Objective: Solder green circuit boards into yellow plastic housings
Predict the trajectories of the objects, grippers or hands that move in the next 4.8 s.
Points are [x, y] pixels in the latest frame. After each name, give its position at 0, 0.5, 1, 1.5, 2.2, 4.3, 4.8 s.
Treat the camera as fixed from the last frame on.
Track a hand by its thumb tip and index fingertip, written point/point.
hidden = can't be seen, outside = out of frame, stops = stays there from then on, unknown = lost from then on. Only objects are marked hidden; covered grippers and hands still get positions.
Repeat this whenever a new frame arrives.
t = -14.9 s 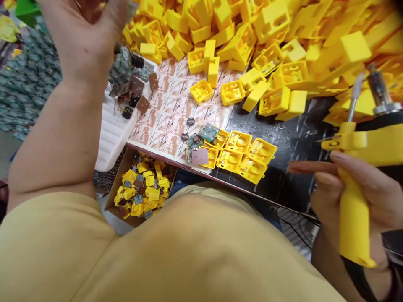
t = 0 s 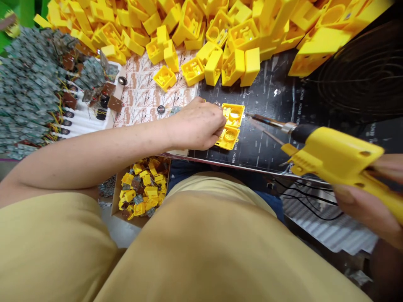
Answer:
yellow plastic housing: hidden hidden hidden hidden [212, 129] [204, 136] [204, 136]
yellow plastic housing: [251, 66] [251, 66] [251, 66] [251, 73] [253, 129] [228, 140] [228, 140]
yellow plastic housing: hidden hidden hidden hidden [203, 113] [213, 119] [213, 119]
yellow plastic housing: hidden hidden hidden hidden [204, 73] [185, 85] [176, 116]
left hand: [214, 133]/[212, 138] [220, 149]/[241, 122] [130, 153]/[135, 151] [229, 91]/[248, 60] [217, 146]/[231, 121] [184, 82]/[188, 79] [180, 116]/[186, 98]

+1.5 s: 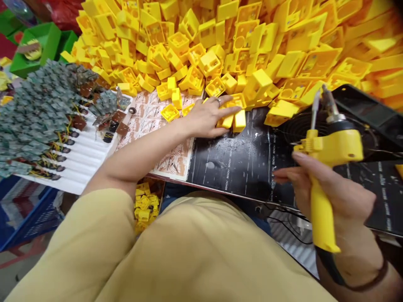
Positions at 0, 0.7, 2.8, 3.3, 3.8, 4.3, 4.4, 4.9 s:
yellow soldering gun: hidden [264, 145] hidden hidden hidden [247, 127] [249, 128] [256, 135]
yellow plastic housing: hidden [211, 161] [204, 167] stops
yellow plastic housing: [239, 120] [242, 164] [223, 171] stops
yellow plastic housing: hidden [201, 144] [209, 150] stops
yellow plastic housing: hidden [220, 127] hidden hidden hidden [224, 151] stops
yellow plastic housing: hidden [204, 116] [191, 126] [180, 147] [171, 157] [188, 167] stops
yellow plastic housing: [188, 111] [188, 111] [188, 111] [188, 111] [188, 111] [188, 119] [191, 120] [185, 135]
left hand: [223, 130]/[236, 110] [213, 174]/[225, 154] [190, 124]/[192, 118] [183, 146]/[188, 131] [171, 168]/[181, 148] [192, 128]/[200, 112] [189, 126]/[204, 113] [191, 141]/[185, 128]

